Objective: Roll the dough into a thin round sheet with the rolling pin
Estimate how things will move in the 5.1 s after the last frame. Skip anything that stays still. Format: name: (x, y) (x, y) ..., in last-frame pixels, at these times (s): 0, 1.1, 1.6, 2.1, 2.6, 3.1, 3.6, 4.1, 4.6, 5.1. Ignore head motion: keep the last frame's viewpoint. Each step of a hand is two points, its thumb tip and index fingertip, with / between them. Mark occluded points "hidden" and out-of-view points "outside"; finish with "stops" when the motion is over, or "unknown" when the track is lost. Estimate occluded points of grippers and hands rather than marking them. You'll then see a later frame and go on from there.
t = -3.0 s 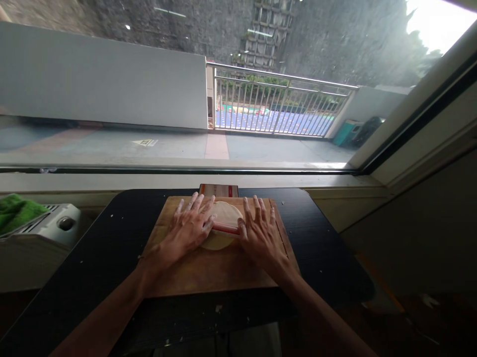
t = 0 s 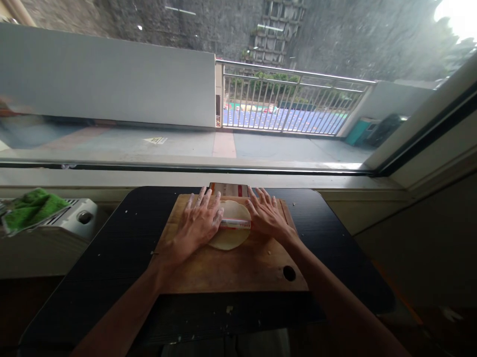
wooden rolling pin with red label: (231, 223) (228, 221) (225, 227) (227, 220) (228, 232) (228, 224) (230, 231) (228, 241) (227, 228) (227, 234)
left hand: (220, 209)/(220, 194) (206, 208)/(211, 193) (204, 216)/(206, 201) (208, 203)/(207, 187) (206, 223)/(205, 205) (215, 208)/(215, 193) (216, 216)/(214, 201) (214, 236)/(215, 215) (214, 232)/(218, 212) (213, 240)/(217, 220)
right hand: (247, 201)/(248, 187) (244, 201)/(244, 185) (241, 213)/(243, 194) (245, 200)/(244, 185) (234, 226)/(232, 203) (223, 204)/(225, 186) (224, 210)/(227, 191) (225, 228)/(226, 203) (222, 208)/(225, 192) (223, 217)/(225, 196)

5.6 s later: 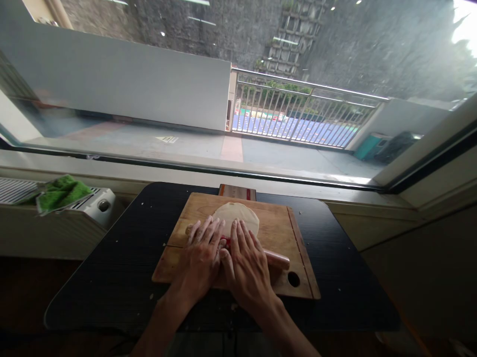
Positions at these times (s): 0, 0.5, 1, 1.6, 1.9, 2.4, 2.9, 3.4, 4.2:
wooden rolling pin with red label: (234, 246) (234, 226) (233, 219) (233, 219) (234, 224) (234, 231) (234, 228) (238, 223) (274, 217)
left hand: (219, 243)/(225, 222) (223, 227)/(225, 212) (223, 231)/(223, 209) (224, 232)/(224, 211) (224, 229)/(226, 213) (219, 231)/(223, 220) (224, 229)/(225, 214) (223, 179)/(224, 175) (227, 200)/(228, 202)
right hand: (222, 249)/(229, 222) (225, 202)/(232, 191) (229, 185)/(233, 180) (227, 189)/(230, 183) (230, 203)/(234, 188) (224, 220)/(228, 211) (223, 213)/(226, 208) (229, 227)/(225, 218) (257, 212)/(258, 207)

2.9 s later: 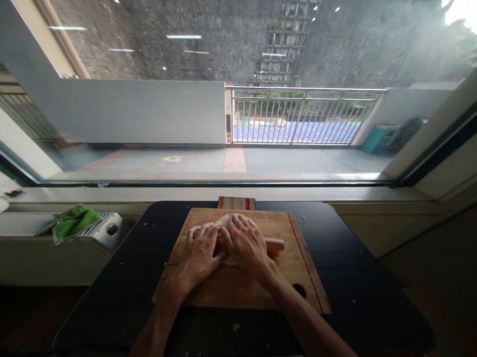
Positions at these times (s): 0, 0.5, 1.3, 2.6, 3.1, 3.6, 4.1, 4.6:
wooden rolling pin with red label: (234, 241) (237, 235) (273, 225) stops
left hand: (224, 243)/(224, 227) (216, 192)/(218, 188) (225, 213)/(227, 214) (221, 217)/(231, 217) (222, 217)/(229, 216) (215, 236)/(211, 229) stops
right hand: (220, 226)/(225, 221) (228, 240)/(224, 231) (255, 222)/(256, 216) (251, 222)/(255, 216) stops

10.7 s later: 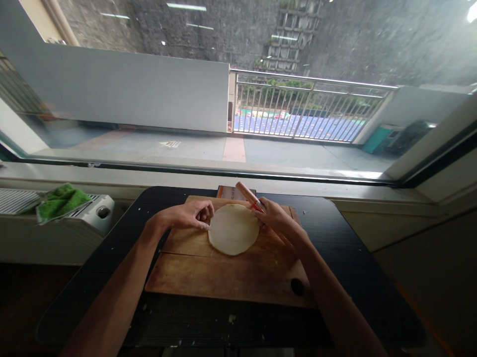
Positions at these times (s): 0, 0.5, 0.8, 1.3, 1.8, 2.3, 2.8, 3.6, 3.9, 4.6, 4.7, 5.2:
left hand: (212, 229)/(212, 219) (215, 229)/(212, 218) (215, 228)/(211, 218) (215, 224)/(212, 219) (218, 226)/(211, 218) (217, 227)/(211, 218) (216, 227)/(211, 217) (216, 226)/(210, 218) (215, 229)/(210, 218) (217, 215)/(213, 213) stops

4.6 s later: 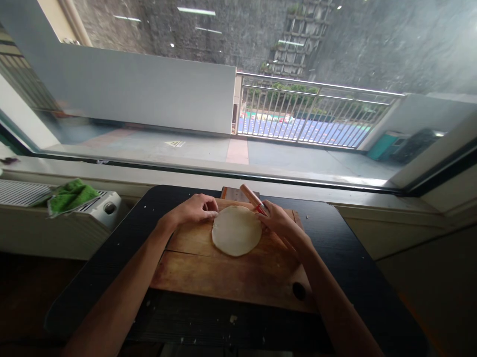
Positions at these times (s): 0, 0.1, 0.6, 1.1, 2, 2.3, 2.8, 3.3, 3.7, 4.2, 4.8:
wooden rolling pin with red label: (276, 223) (276, 224) (276, 223) (275, 224) (275, 224) (267, 220) (239, 226) (238, 228) (238, 220) (237, 236) (238, 219)
left hand: (221, 216)/(216, 214) (221, 217)/(216, 214) (220, 217)/(214, 211) (211, 220)/(214, 219) (212, 241)/(218, 228) (202, 218)/(207, 209) (210, 211)/(218, 201) (216, 210)/(217, 190) (220, 197)/(219, 181) (220, 226)/(224, 205) (230, 195)/(228, 182)
right hand: (256, 215)/(257, 212) (255, 216)/(258, 213) (254, 216)/(258, 212) (255, 215)/(259, 214) (255, 215)/(257, 213) (245, 214)/(245, 213) (228, 227)/(224, 219) (256, 218)/(256, 196) (255, 204)/(258, 185) (257, 232)/(259, 206) (254, 196)/(259, 182)

